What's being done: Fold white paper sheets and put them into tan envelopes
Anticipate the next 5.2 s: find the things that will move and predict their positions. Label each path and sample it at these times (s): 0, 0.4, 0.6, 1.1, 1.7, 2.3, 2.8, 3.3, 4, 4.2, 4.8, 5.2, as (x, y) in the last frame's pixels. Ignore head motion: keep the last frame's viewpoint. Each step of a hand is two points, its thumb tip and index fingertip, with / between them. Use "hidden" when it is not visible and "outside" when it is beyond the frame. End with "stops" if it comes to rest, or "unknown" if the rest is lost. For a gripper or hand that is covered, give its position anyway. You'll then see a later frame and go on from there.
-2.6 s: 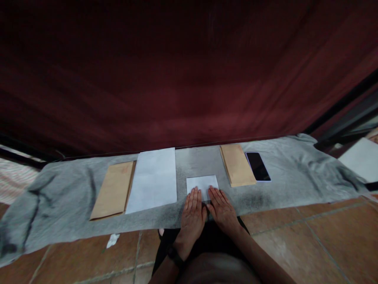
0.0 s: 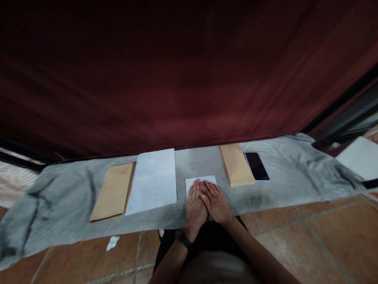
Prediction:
left hand: (204, 198)/(203, 183) (198, 195)/(195, 181) (196, 194)/(192, 182) (205, 190)/(204, 178) (200, 191)/(200, 178) (195, 192)/(189, 180) (195, 194)/(190, 183) (193, 195)/(195, 183) (196, 198)/(200, 185) (194, 197)/(198, 184) (190, 192)/(187, 179) (188, 191)/(186, 181)
right hand: (204, 197)/(201, 184) (208, 194)/(208, 182) (211, 193)/(212, 180) (213, 192)/(214, 181) (206, 192)/(205, 181) (210, 193)/(210, 181) (214, 193)/(214, 181) (213, 194)/(214, 181) (213, 194)/(215, 181) (213, 194)/(214, 181) (214, 193)/(214, 181) (213, 200)/(211, 188)

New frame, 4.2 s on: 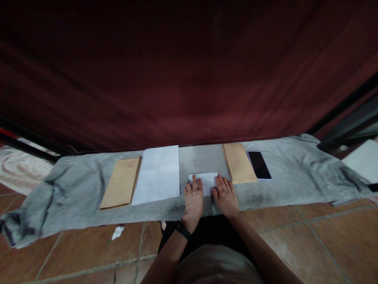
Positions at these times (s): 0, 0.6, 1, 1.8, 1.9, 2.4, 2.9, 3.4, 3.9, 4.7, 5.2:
left hand: (196, 192)/(200, 180) (192, 187)/(190, 175) (190, 186)/(189, 176) (195, 183)/(195, 185) (195, 184)/(196, 185) (193, 183)/(193, 179) (192, 183)/(191, 178) (216, 191)/(211, 177) (204, 189)/(199, 177) (200, 191)/(198, 178) (201, 190)/(195, 178)
right hand: (215, 190)/(216, 178) (215, 189)/(216, 178) (214, 196)/(213, 184) (221, 180)/(223, 170) (218, 182)/(220, 170) (203, 190)/(202, 179) (210, 189)/(215, 175) (214, 190)/(214, 176) (213, 189)/(215, 176) (205, 190)/(204, 179) (212, 189)/(215, 177)

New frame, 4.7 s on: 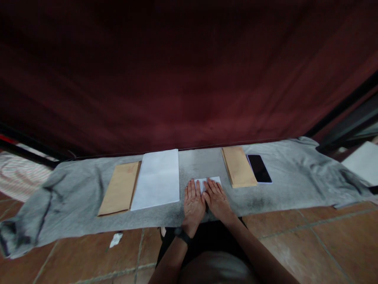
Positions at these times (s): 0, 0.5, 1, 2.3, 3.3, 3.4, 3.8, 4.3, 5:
folded white paper sheet: (206, 189) (206, 189) (207, 190) (207, 189) (206, 188) (205, 188) (206, 189) (205, 190) (209, 170)
left hand: (200, 195)/(198, 182) (202, 195)/(195, 182) (198, 200)/(193, 187) (211, 201)/(208, 185) (201, 195)/(197, 182) (200, 195)/(197, 182) (201, 195)/(197, 182) (196, 188)/(197, 179) (200, 183)/(204, 182)
right hand: (205, 195)/(204, 184) (213, 194)/(215, 181) (216, 196)/(218, 182) (216, 196)/(218, 182) (209, 193)/(208, 183) (205, 194)/(203, 184) (210, 193)/(210, 182) (212, 194)/(215, 181) (221, 190)/(226, 176)

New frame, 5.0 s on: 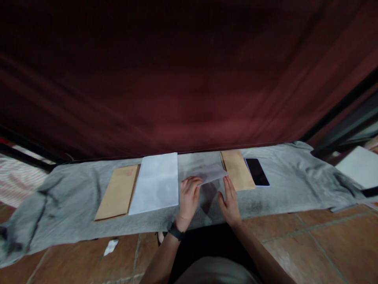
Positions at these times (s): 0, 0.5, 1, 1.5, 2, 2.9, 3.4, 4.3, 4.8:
folded white paper sheet: (208, 174) (207, 192) (207, 189) (206, 189) (205, 189) (205, 188) (200, 193) stops
tan envelope: (118, 192) (118, 192) (118, 192) (118, 192) (118, 192) (118, 192) (118, 192) (116, 194) (142, 194)
left hand: (200, 186)/(203, 185) (198, 207)/(206, 203) (196, 206)/(206, 199) (194, 204)/(204, 195) (198, 201)/(203, 191) (200, 199)/(196, 186) (164, 194)/(153, 186) (116, 203)/(101, 207) unknown
right hand: (220, 194)/(224, 179) (211, 203)/(206, 191) (209, 201)/(206, 189) (207, 196)/(205, 186) (211, 196)/(211, 184) (212, 198)/(217, 185) stops

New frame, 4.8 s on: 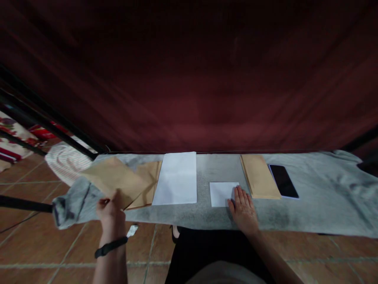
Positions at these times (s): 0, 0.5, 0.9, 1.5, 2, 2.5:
tan envelope: (165, 186) (196, 191) (201, 196) (207, 198) (207, 201) (209, 202)
right hand: (230, 202)/(236, 188) (222, 203)/(216, 195) (223, 205)/(218, 201) (232, 203)/(229, 203) (232, 207)/(230, 208) (236, 207)/(234, 208)

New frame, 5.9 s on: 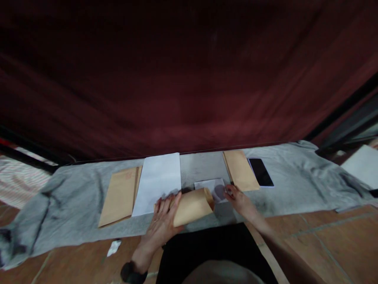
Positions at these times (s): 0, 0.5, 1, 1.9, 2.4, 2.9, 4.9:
folded white paper sheet: (212, 190) (212, 192) (220, 186) (214, 201) (218, 195) hidden hidden
tan envelope: (185, 209) (175, 212) (174, 212) (184, 211) (193, 209) (194, 210) (207, 185)
left hand: (179, 222)/(181, 195) (166, 225)/(167, 200) (167, 225)/(167, 200) (177, 224)/(176, 198) (189, 226)/(187, 196) (188, 228)/(190, 197) (204, 204)/(203, 200)
right hand: (223, 195)/(223, 189) (222, 193)/(223, 190) (232, 191)/(228, 185) (221, 197)/(220, 203) (214, 201)/(214, 208) unknown

